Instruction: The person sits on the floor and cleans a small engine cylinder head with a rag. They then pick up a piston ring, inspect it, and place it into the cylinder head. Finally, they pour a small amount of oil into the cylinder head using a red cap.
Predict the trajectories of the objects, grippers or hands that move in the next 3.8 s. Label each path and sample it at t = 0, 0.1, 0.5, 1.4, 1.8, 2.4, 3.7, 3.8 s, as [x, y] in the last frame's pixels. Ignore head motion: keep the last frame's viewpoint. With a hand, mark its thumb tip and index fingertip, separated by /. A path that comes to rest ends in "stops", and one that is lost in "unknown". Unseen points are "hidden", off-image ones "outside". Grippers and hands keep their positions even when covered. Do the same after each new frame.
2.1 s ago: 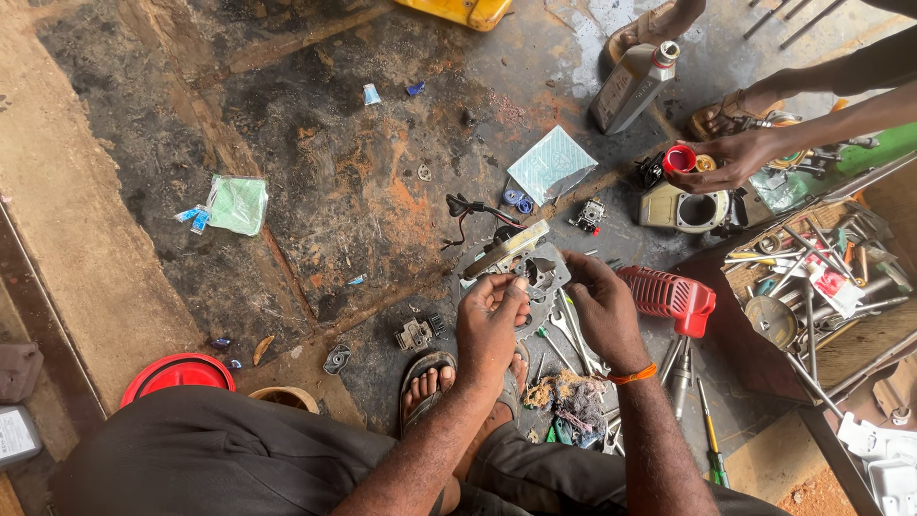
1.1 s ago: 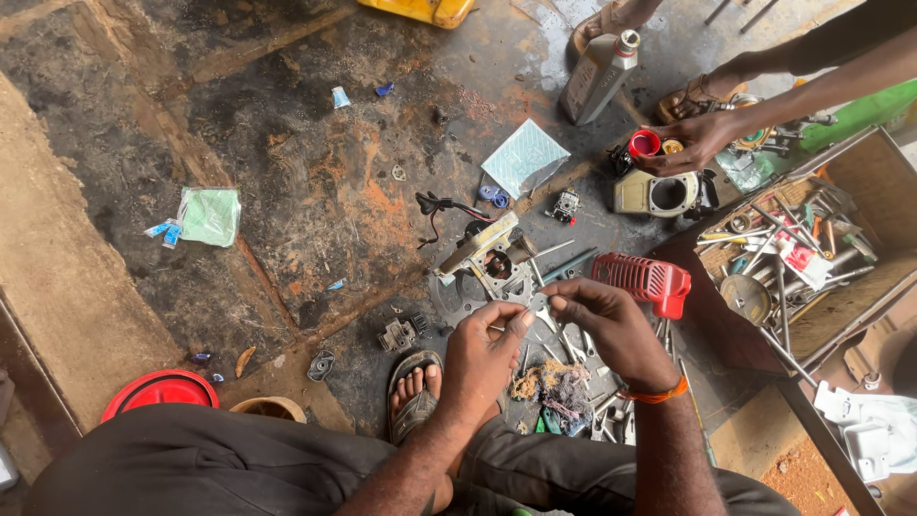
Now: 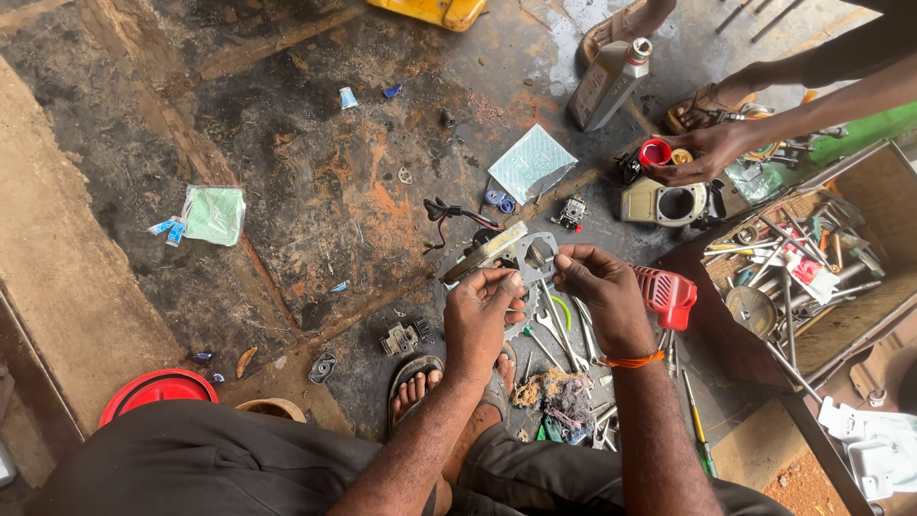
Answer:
left hand: [514, 277]/[517, 277] [514, 276]/[515, 277] [511, 286]/[508, 293] [491, 279]/[479, 296] [492, 282]/[487, 296] [488, 277]/[484, 296] [492, 295]/[484, 297] [492, 299]/[484, 294]
right hand: [565, 262]/[557, 256] [560, 260]/[552, 252] [544, 272]/[535, 258] [533, 281]/[533, 266] [534, 281]/[533, 267] [537, 279]/[534, 270] [540, 275]/[535, 275] [543, 273]/[537, 274]

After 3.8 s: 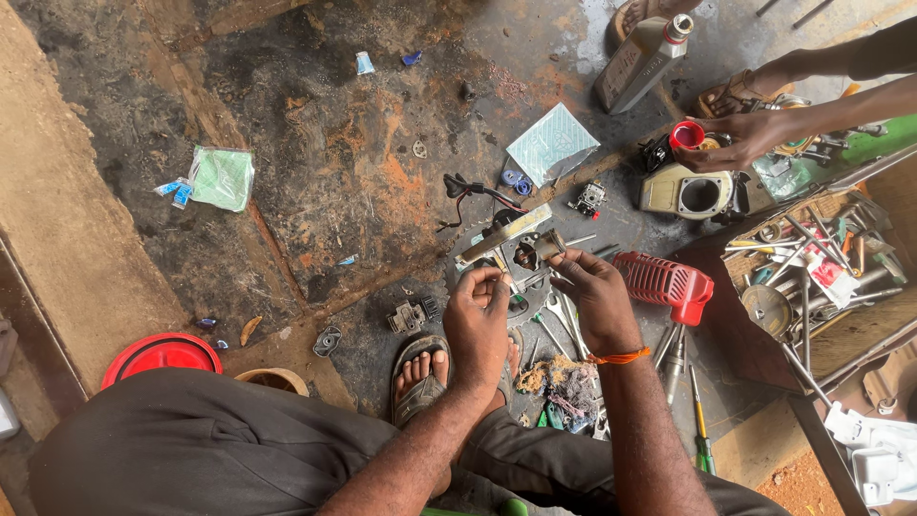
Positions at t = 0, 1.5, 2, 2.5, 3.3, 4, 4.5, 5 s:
thin grey cylinder gasket: hidden [540, 257] [543, 258] [571, 250] [614, 301] stops
left hand: [507, 282]/[499, 277] [526, 271]/[524, 258] [540, 265]/[533, 260] [562, 272]/[566, 273] [591, 339]/[593, 341] [590, 340]/[587, 338] [590, 341]/[583, 343] [585, 336]/[585, 333]
right hand: [561, 258]/[554, 259] [571, 258]/[558, 257] [571, 256]/[556, 255] [611, 257]/[596, 254] [625, 344]/[622, 330] [612, 345]/[611, 332] stops

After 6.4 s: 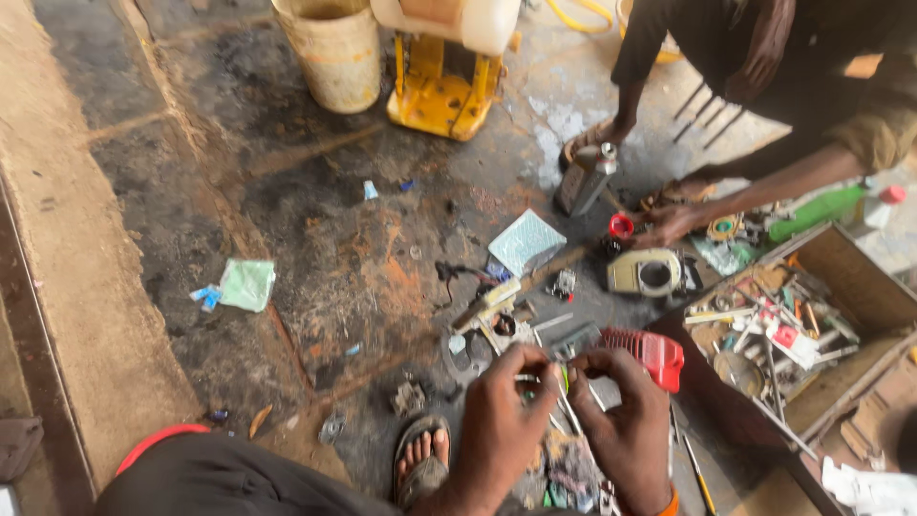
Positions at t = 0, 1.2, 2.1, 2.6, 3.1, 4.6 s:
thin grey cylinder gasket: [562, 373] [532, 353] [518, 333] hidden hidden hidden
left hand: [557, 370]/[550, 368] [530, 370]/[529, 375] [504, 347]/[502, 358] [496, 353]/[486, 357] stops
right hand: [573, 379]/[582, 366] [561, 365]/[559, 359] [547, 332]/[543, 330] [528, 343]/[531, 335] [525, 346]/[531, 341] [530, 351]/[534, 344]

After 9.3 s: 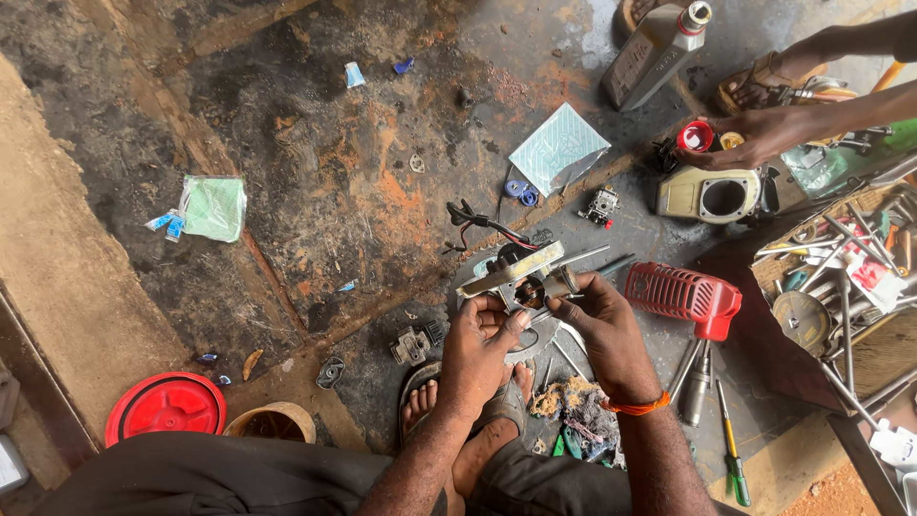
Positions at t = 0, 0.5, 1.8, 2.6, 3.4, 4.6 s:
small engine crankcase with flywheel, piston and wires: [520, 284] [523, 286] [523, 283] [524, 284] [523, 283] [523, 305]
left hand: [526, 317]/[507, 311] [521, 313]/[511, 313] [510, 296]/[514, 314] [514, 301]/[513, 315] [509, 301]/[511, 313] [503, 344]/[495, 345]
right hand: [555, 304]/[558, 291] [560, 304]/[561, 292] [561, 301]/[561, 290] [561, 302]/[562, 289] [566, 302]/[562, 289] [591, 294]/[580, 288]

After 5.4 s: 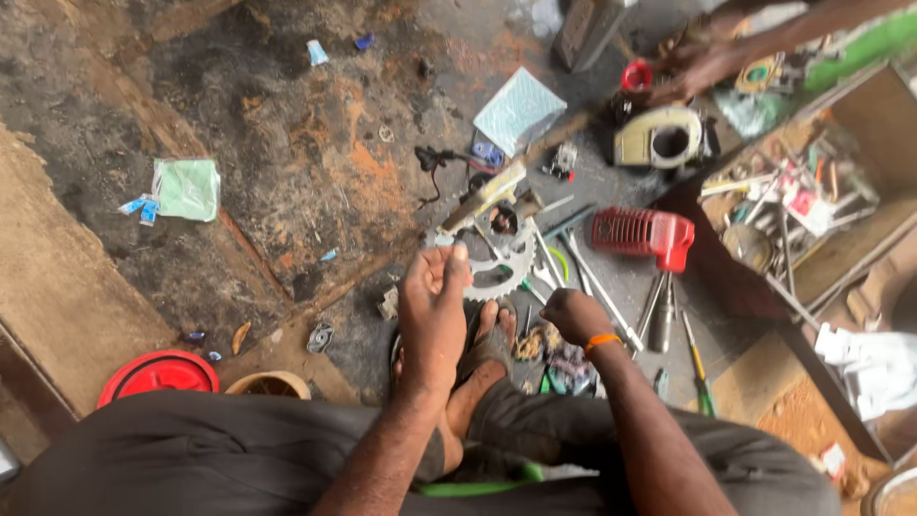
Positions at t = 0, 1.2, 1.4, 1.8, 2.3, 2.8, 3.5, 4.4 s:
small engine crankcase with flywheel, piston and wires: [490, 225] [496, 225] [496, 226] [499, 215] [495, 207] [494, 224] [502, 230] [509, 232]
dark green-handled screwdriver: hidden [585, 253] [550, 230] [590, 230] [582, 234] [573, 236] [541, 237] [548, 231]
left hand: [461, 251]/[464, 257] [489, 246]/[484, 256] [495, 245]/[487, 257] [500, 222]/[494, 251] [507, 219]/[501, 249] [510, 229]/[495, 247] [510, 251]/[500, 262] [515, 256]/[507, 271]
right hand: [528, 305]/[540, 303] [569, 263]/[576, 248] [538, 241]/[544, 223] [564, 232]/[568, 228] [556, 236]/[558, 229] [555, 242]/[559, 232] [522, 242]/[530, 225] [535, 241]/[534, 219]

